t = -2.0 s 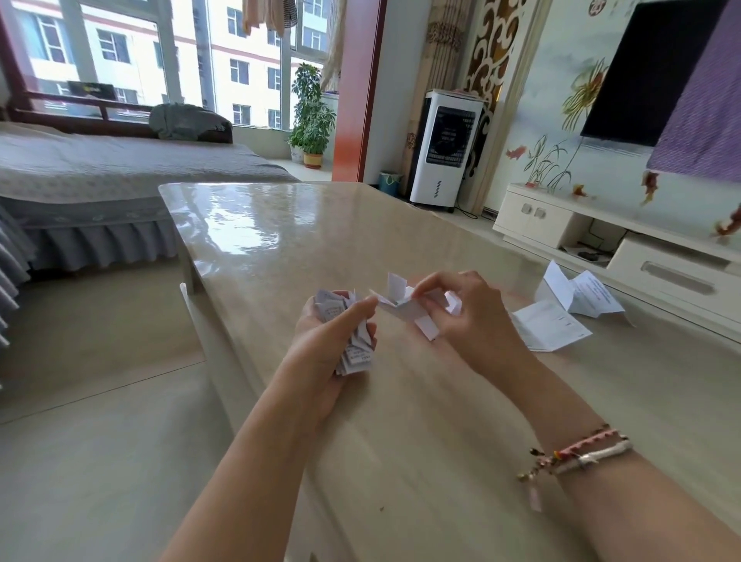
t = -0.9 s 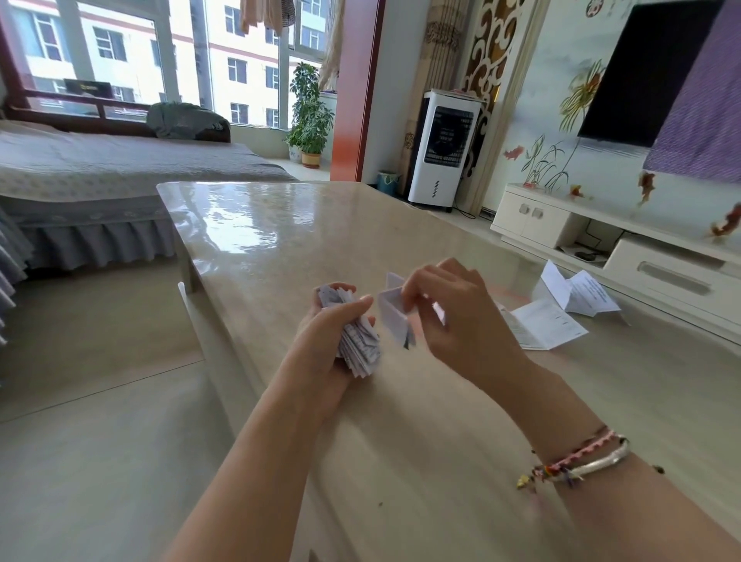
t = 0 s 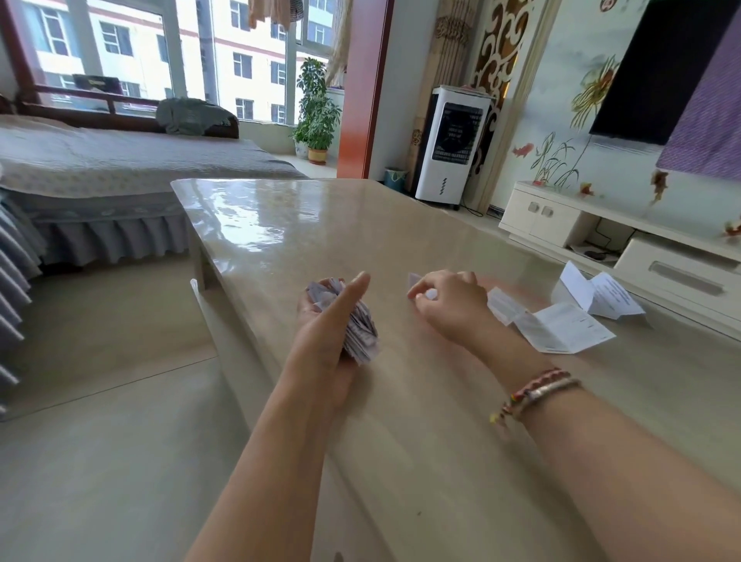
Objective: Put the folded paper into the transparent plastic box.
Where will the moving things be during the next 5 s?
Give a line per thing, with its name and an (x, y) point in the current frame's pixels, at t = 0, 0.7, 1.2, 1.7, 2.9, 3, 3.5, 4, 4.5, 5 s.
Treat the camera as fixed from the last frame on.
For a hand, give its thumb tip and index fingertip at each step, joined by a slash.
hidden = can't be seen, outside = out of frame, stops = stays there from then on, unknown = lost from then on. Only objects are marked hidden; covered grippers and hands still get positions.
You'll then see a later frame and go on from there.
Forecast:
stack of folded papers: (351, 323) (386, 339) (383, 345) (419, 339) (421, 338) (420, 338) (446, 330) (500, 328) (481, 339) (515, 366)
small folded white paper: (421, 289) (400, 333) hidden hidden hidden hidden hidden hidden hidden hidden
small folded white paper: hidden (465, 312) (447, 292) (434, 322) hidden hidden hidden hidden hidden hidden
small folded printed paper: (505, 306) (505, 306) (506, 305) (507, 304) (477, 299) (488, 296) (468, 305) hidden hidden hidden
large creased white paper: (599, 293) (599, 293) (599, 293) (599, 293) (599, 293) (599, 293) (599, 293) (599, 293) (583, 270) (533, 290)
left hand: (370, 279)/(348, 281) (402, 313)/(395, 291) (406, 312)/(388, 304) (424, 308)/(413, 301) (428, 297)/(419, 296) (427, 295)/(418, 296) (437, 265)/(433, 285) (519, 301)/(495, 289) (500, 309)/(486, 297) (547, 310)/(511, 304)
right hand: (423, 294)/(408, 295) (416, 311)/(428, 296) (452, 294)/(451, 273) (480, 299)/(481, 285) (505, 303)/(498, 298) (506, 287)/(502, 284) (481, 307)/(468, 301) (595, 297)/(572, 293) (599, 277)/(587, 289) (570, 314)/(579, 279)

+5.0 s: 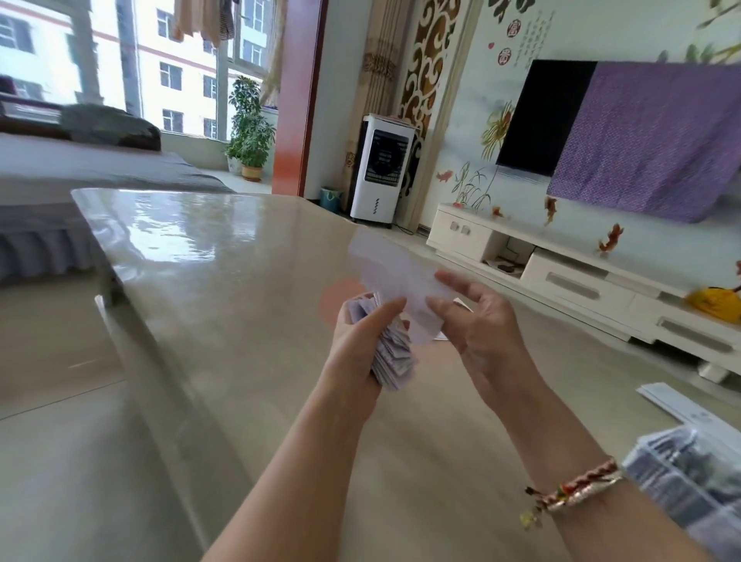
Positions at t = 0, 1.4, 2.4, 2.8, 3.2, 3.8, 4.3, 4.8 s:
stack of folded papers: (388, 345) (386, 367) (376, 359) (419, 352) (548, 482) outside outside outside
large creased white paper: (397, 282) (427, 326) (385, 353) hidden hidden hidden hidden hidden
half-open folded white paper: (440, 336) hidden (441, 322) (461, 312) hidden hidden hidden hidden
left hand: (407, 297)/(388, 296) (405, 312)/(415, 326) (391, 333)/(391, 318) (441, 296)/(436, 320) (620, 433)/(590, 423) outside outside outside
right hand: (425, 299)/(434, 273) (433, 320)/(417, 311) (455, 328)/(474, 328) (474, 323)/(468, 311) outside/(575, 457) outside/(688, 489) outside outside

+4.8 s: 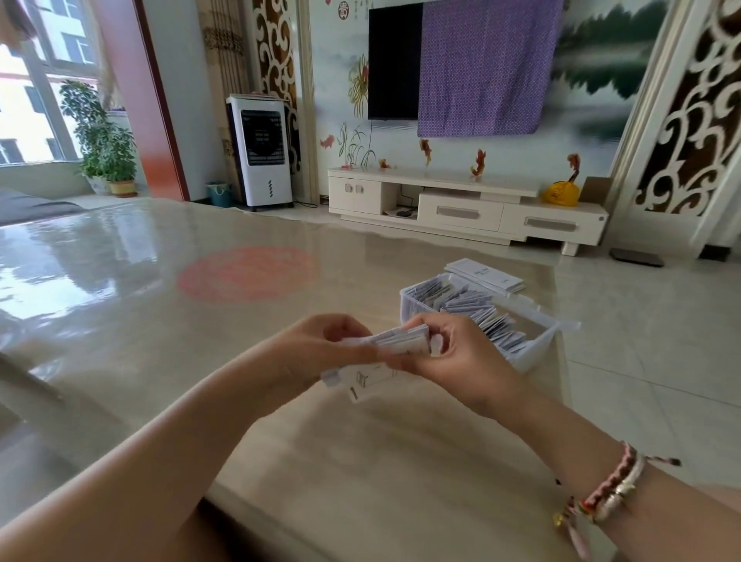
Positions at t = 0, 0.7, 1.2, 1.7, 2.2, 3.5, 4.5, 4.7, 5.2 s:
stack of folded papers: (380, 357) (390, 370) (394, 380) (400, 350) (402, 360) (554, 262) (544, 265) stops
left hand: (389, 355)/(375, 353) (373, 332)/(373, 334) (367, 324)/(370, 339) (398, 335)/(389, 328) (388, 377)/(392, 331) (555, 325)/(556, 319) (567, 329)/(551, 336) (584, 319)/(546, 332) (549, 325)/(547, 330)
right hand: (382, 362)/(386, 342) (400, 327)/(398, 338) (374, 402)/(380, 352) (406, 366)/(399, 338) (409, 375)/(404, 327) (561, 266)/(563, 256) (547, 269)/(554, 258) stops

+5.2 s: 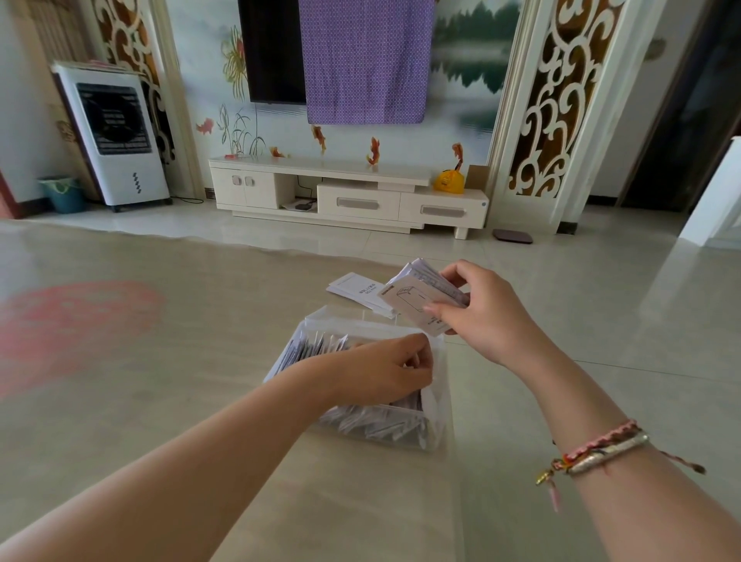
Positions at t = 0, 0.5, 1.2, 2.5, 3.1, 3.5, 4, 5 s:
stack of folded papers: (421, 297) (414, 314) (409, 374) (419, 391) (419, 391) (419, 391) (419, 391) hidden
transparent plastic box: (361, 392) (361, 392) (361, 392) (361, 392) (361, 392) (361, 392) (361, 392) (315, 380)
left hand: (429, 372)/(428, 376) (398, 387)/(401, 387) (386, 392)/(389, 387) (366, 337)/(362, 334) (383, 342)/(352, 365) (397, 345)/(384, 360) (413, 348)/(394, 366) (256, 312)/(276, 303)
right hand: (424, 299)/(432, 286) (419, 325)/(415, 306) (426, 347)/(386, 352) (442, 350)/(404, 335) (402, 344)/(394, 358) (410, 329)/(411, 357) (422, 311)/(413, 350) (375, 318)/(377, 322)

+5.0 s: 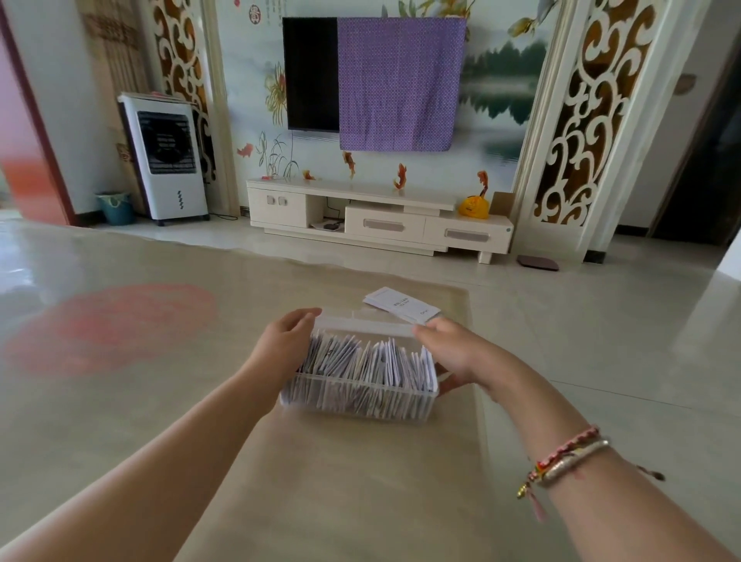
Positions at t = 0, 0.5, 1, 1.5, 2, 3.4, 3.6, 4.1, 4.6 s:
transparent plastic box: (361, 373) (332, 368) stops
flat white printed leaflets: (402, 306) (391, 298) (392, 301) (392, 300) (390, 301) (324, 277) (332, 298) (328, 326) (328, 326)
left hand: (307, 314)/(323, 308) (293, 304)/(294, 328) (291, 320)/(295, 325) (308, 327)/(300, 345) (286, 277)/(292, 303) (302, 227)/(310, 264) (285, 247)/(285, 278) (302, 303)/(295, 311) (268, 323)/(276, 327)
right hand: (414, 323)/(414, 329) (382, 307)/(406, 291) (387, 305)/(401, 301) (400, 299)/(405, 294) (395, 309)/(402, 299) (338, 279)/(320, 272) (351, 297)/(330, 294) (359, 314)/(344, 317) (395, 298)/(396, 323)

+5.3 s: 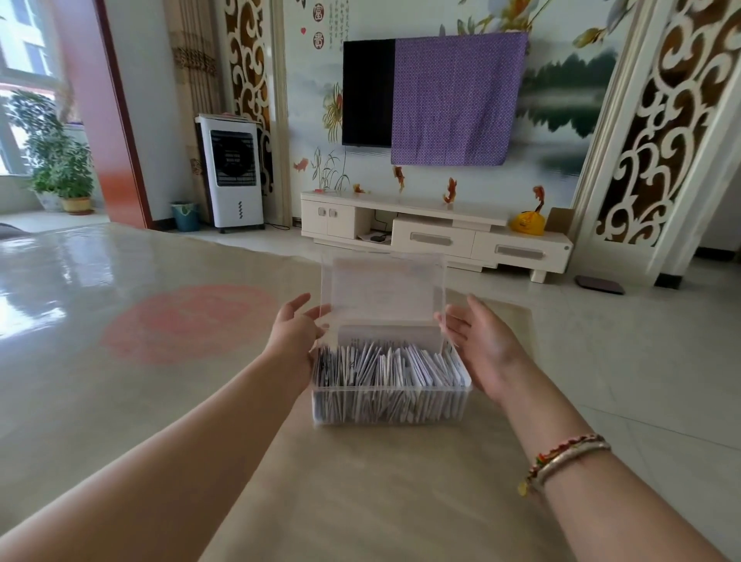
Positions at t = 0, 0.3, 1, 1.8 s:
transparent plastic box: (389, 378) (390, 379) (391, 379) (417, 294)
left hand: (316, 340)/(313, 298) (306, 305)/(339, 289) (365, 392)/(390, 331) (391, 313)/(367, 281)
right hand: (463, 298)/(440, 313) (470, 278)/(435, 307) (413, 396)/(401, 330) (444, 318)/(471, 283)

